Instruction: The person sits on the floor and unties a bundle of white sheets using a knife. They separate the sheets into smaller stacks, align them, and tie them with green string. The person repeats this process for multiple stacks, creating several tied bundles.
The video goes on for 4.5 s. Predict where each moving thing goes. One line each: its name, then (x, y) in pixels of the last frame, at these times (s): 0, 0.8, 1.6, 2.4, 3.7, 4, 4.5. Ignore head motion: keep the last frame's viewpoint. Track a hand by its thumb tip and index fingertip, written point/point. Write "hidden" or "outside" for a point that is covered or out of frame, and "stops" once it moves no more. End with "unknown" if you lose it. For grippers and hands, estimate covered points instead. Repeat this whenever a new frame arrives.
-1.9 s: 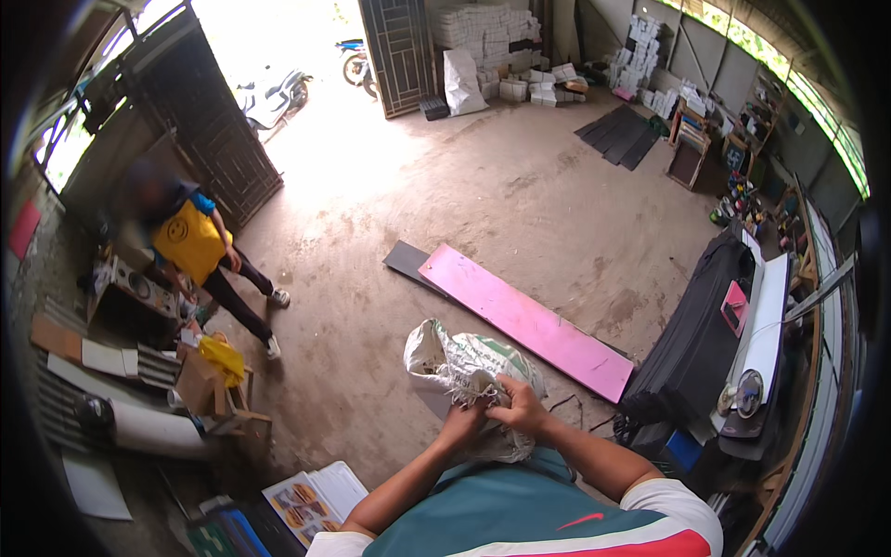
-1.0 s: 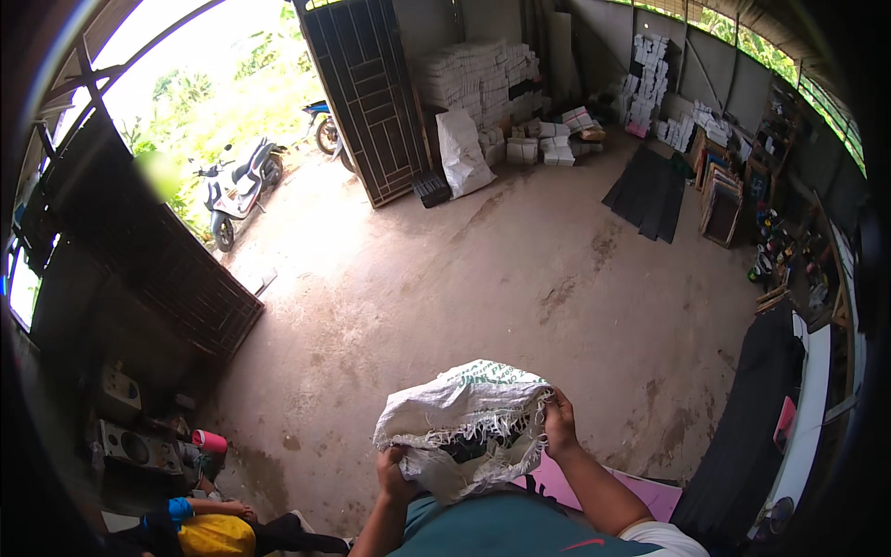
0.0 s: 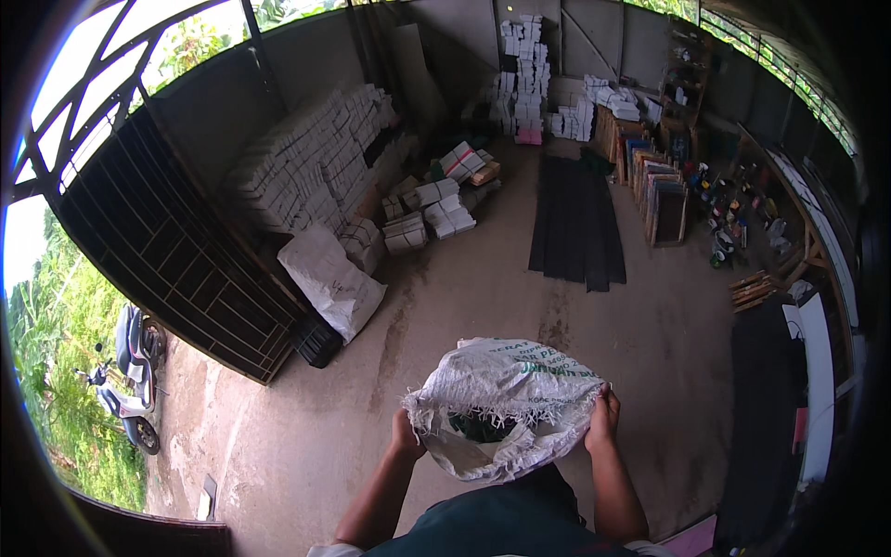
white woven sack: (504, 407) (515, 213) (508, 123) (509, 94) (529, 118) (544, 120) (555, 121)
left hand: (421, 400)/(439, 394) (480, 184)/(502, 197) (483, 115)/(488, 117) (497, 94)/(496, 99) (541, 115)/(541, 123) (543, 111)/(543, 116) (555, 119)/(554, 124)
right hand: (603, 382)/(591, 383) (518, 236)/(534, 231) (541, 138)/(545, 126) (523, 94)/(526, 88) (527, 111)/(523, 117) (539, 111)/(537, 117) (549, 116)/(551, 122)

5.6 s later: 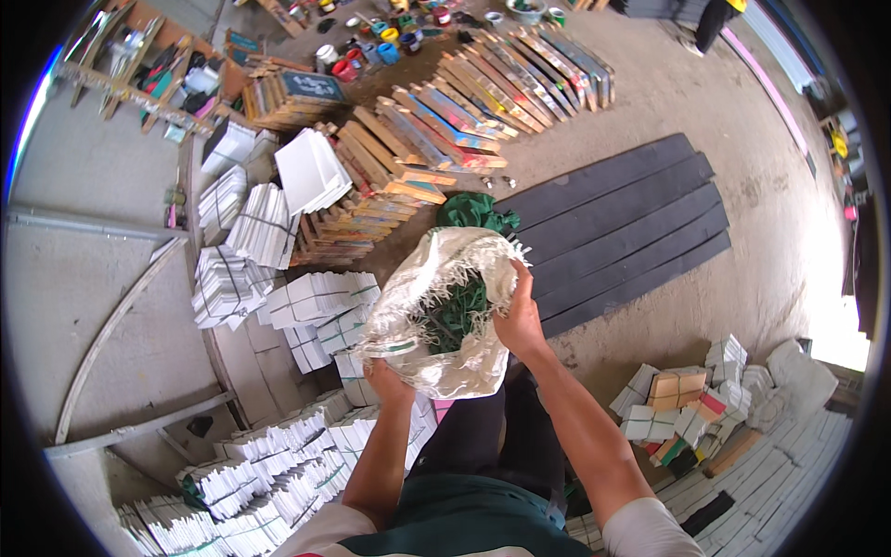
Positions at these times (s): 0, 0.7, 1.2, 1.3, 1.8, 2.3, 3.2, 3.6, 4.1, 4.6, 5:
white woven sack: (443, 312) (373, 280) (377, 262) (381, 264) (380, 256) stops
thick bundle of white sheets: (327, 295) (327, 295) (327, 295) (327, 295) (327, 295) (327, 295) (311, 315) (331, 332) (367, 349) (499, 323) (594, 334)
left hand: (387, 345)/(381, 332) (326, 314)/(331, 315) (346, 295)/(345, 300) (351, 298)/(350, 300) (348, 285)/(351, 284) (344, 313)/(352, 313) (304, 317)/(304, 328) (329, 344)/(336, 349) (367, 362)/(373, 369) (501, 341)/(496, 342) (590, 349)/(585, 347)
right hand: (500, 310)/(516, 262) (386, 242)/(381, 211) (395, 274)/(373, 254) (398, 283)/(376, 266) (409, 285)/(407, 281) (405, 288)/(400, 278) (389, 278)/(389, 271) (392, 287)/(389, 277) (405, 336)/(391, 315) (496, 353)/(499, 313) (588, 347)/(604, 331)

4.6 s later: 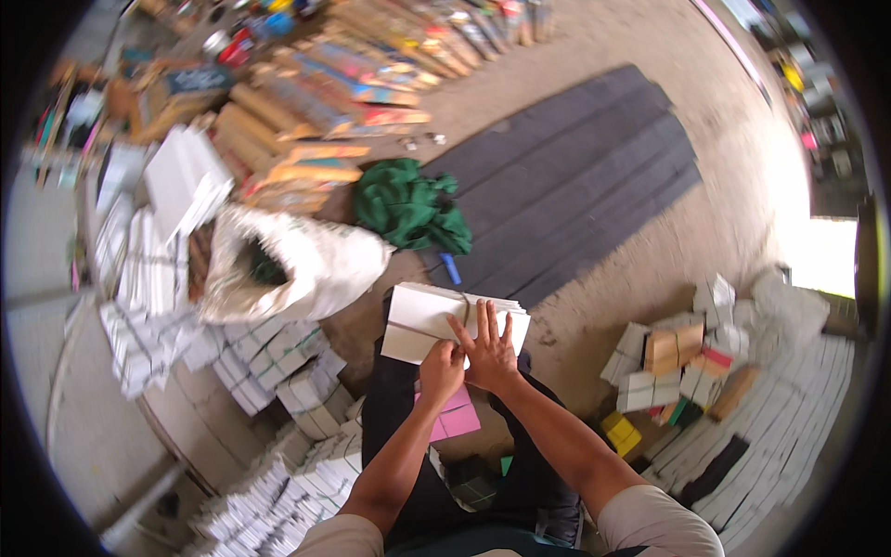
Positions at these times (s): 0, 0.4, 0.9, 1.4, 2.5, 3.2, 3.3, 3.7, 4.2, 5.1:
thick bundle of white sheets: (452, 326) (581, 310) (568, 268) (572, 277) (570, 286) stops
blue utility knife: (451, 267) (451, 267) (451, 267) (451, 267) (553, 275) (584, 274) (586, 277) (577, 278) (573, 294) (570, 288)
long brownish plastic string: hidden (605, 283) (588, 255) hidden (584, 303) stops
short brownish plastic string: hidden hidden hidden (589, 277) (556, 294) (577, 280) (575, 278) (566, 276) (560, 278) (578, 274)
left hand: (460, 349)/(455, 351) (575, 331)/(569, 329) (563, 283)/(560, 279) (519, 245)/(516, 244) (546, 273)/(545, 265) (567, 270)/(564, 266) (566, 270)/(562, 266) (560, 267)/(553, 264) (551, 274)/(547, 272) (559, 271)/(555, 271)
right hand: (457, 366)/(450, 315) (571, 328)/(589, 305) (562, 285)/(575, 262) (549, 273)/(548, 247) (560, 278)/(564, 271) (579, 276)/(585, 271) (580, 278)/(587, 272) (571, 283)/(578, 268) (571, 300)/(576, 298) (564, 298)/(573, 286)

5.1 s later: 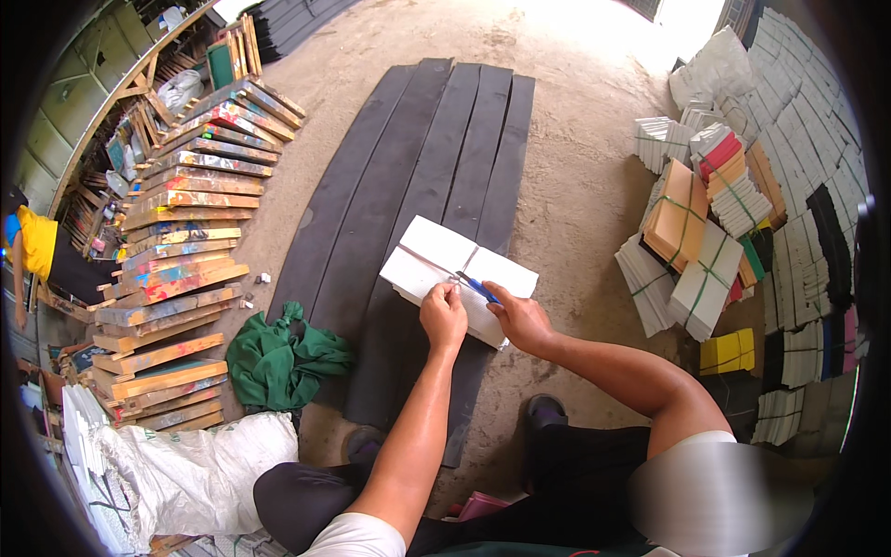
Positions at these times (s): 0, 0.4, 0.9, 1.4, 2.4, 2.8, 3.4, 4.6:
blue utility knife: (479, 288) (478, 289) (462, 347) (492, 372) (472, 359) stops
long brownish plastic string: (445, 270) (445, 270) (445, 270) (466, 286) (450, 261) (416, 262) (495, 132) (436, 367)
short brownish plastic string: (466, 263) (493, 228) (427, 367) (414, 389) hidden hidden hidden hidden
left hand: (456, 286)/(454, 290) (456, 285)/(456, 288) (384, 353)/(378, 360) (457, 290)/(453, 264) (401, 229)/(384, 246) (360, 217)/(338, 231) (291, 184)/(281, 221) (301, 366)/(299, 369)
right hand: (491, 307)/(488, 284) (488, 305)/(487, 283) (468, 358)/(480, 352) (442, 373)/(449, 367) (487, 271)/(498, 277) (517, 270)/(523, 283) (665, 126)/(667, 127) (621, 319)/(629, 314)

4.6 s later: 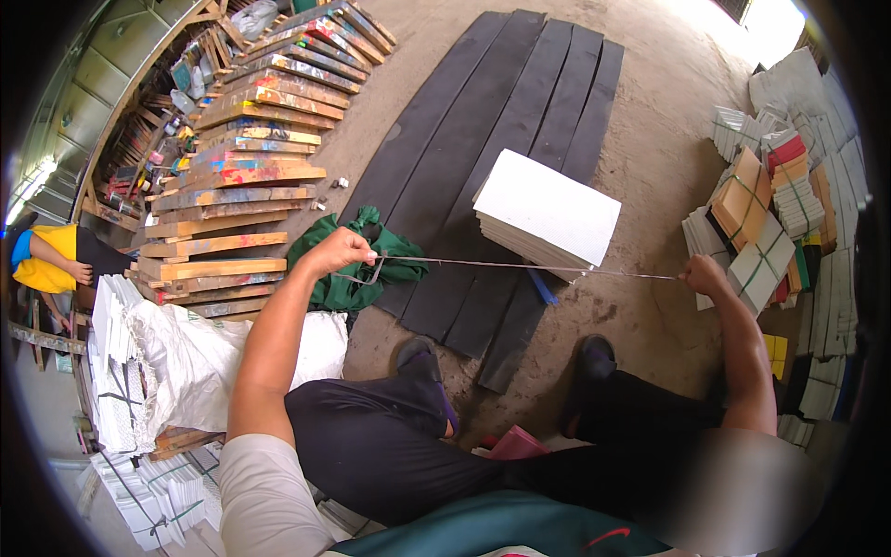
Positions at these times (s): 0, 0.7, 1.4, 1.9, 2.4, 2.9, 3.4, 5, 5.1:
crumpled green cloth: (359, 265) (350, 252) (328, 256) stops
long brownish plastic string: (522, 266) (491, 312) (520, 280) (546, 284) (541, 292) (427, 296) stops
thin stack of white sheets: hidden hidden hidden hidden hidden hidden (540, 213) (477, 309) (476, 309)
left hand: (375, 258)/(371, 263) (391, 279)/(391, 249) (499, 315)/(514, 272) (406, 283)/(389, 297) (376, 301)/(357, 293) (468, 227)/(457, 246) (514, 225)/(511, 241) (469, 319)/(444, 310) (470, 320)/(444, 311)
right hand: (680, 279)/(687, 277) (605, 325)/(608, 325) (537, 287)/(536, 287) (682, 281)/(682, 279) (695, 284)/(707, 284) (611, 203)/(618, 205) (578, 243)/(595, 221) (501, 318)/(512, 303) (501, 319)/(513, 303)

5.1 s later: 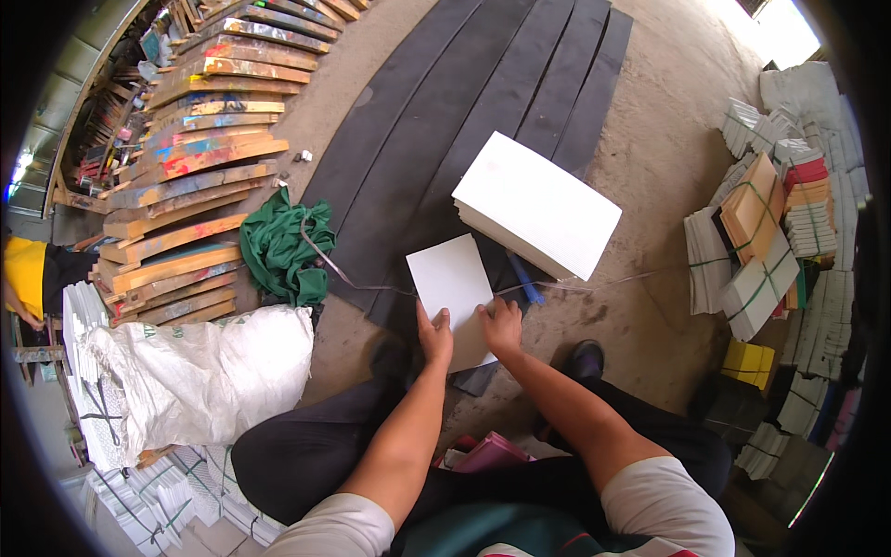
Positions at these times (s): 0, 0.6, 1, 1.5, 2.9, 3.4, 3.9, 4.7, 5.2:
blue utility knife: (526, 280) (526, 280) (522, 263) (509, 336) (531, 377) stops
thin stack of white sheets: (454, 299) (467, 299) (469, 302) (464, 299) (480, 337) hidden hidden hidden hidden
thin stack of white sheets: hidden hidden hidden hidden (469, 211) (461, 301) stops
thin stack of white sheets: hidden hidden hidden hidden hidden hidden hidden (526, 198) (444, 279)
left hand: (447, 310)/(419, 297) (456, 307)/(428, 290) (456, 307)/(429, 292) (452, 306)/(427, 288) (455, 244)/(431, 223) (441, 313)/(429, 299) (449, 314)/(426, 305) (537, 231)/(514, 235) (423, 300)/(412, 298)
right hand: (482, 309)/(495, 291) (486, 310)/(506, 290) (525, 282)/(532, 274) (531, 324)/(522, 315) (523, 225)/(538, 201) (488, 333)/(503, 311) (485, 327)/(505, 305) (550, 216)/(583, 196) (473, 298)/(493, 277)

